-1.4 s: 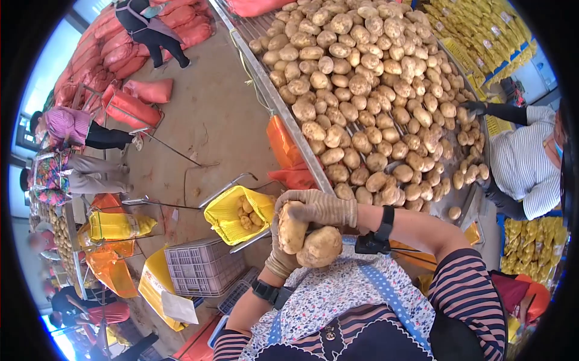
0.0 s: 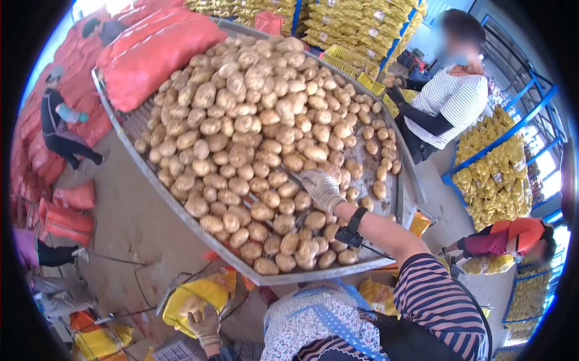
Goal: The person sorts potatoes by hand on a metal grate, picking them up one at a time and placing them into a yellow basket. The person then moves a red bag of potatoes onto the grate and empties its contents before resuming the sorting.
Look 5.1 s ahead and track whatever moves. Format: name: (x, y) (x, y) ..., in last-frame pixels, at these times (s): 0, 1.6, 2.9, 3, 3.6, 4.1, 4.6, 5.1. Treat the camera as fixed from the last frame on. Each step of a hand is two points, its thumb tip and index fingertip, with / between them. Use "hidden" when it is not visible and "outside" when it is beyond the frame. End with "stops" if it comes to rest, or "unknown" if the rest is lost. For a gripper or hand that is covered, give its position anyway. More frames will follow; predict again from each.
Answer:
round potato: hidden hidden (320, 163) (320, 167) (280, 213) (198, 327) hidden hidden
round potato: hidden hidden (321, 144) (321, 149) (269, 188) (192, 318) hidden hidden
oval potato: hidden hidden hidden hidden (289, 172) (199, 309) hidden hidden
left hand: (188, 308)/(193, 303) (187, 325)/(189, 318) (308, 143)/(320, 144) (308, 144)/(321, 146) (249, 187)/(276, 173) (201, 316)/(197, 309) (207, 268)/(213, 263) (291, 169)/(297, 167)
right hand: (302, 182)/(300, 177) (218, 320)/(208, 305) (321, 136)/(314, 126) (322, 139)/(317, 127) (294, 165)/(283, 158) (260, 266)/(253, 256) (332, 145)/(333, 133) (327, 144)/(324, 142)

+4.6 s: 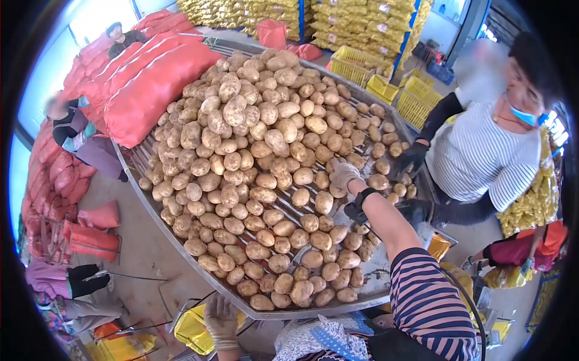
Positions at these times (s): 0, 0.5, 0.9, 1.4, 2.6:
oblong potato: hidden (306, 215) (291, 261) (300, 253) (204, 334)
left hand: (204, 303)/(211, 297) (274, 216)/(285, 211) (279, 238)/(290, 232) (293, 225)/(298, 216) (192, 336)/(203, 330)
right hand: (331, 174)/(333, 159) (318, 181)/(317, 177) (326, 213)/(317, 206) (300, 181)/(303, 168) (287, 300)/(280, 288)

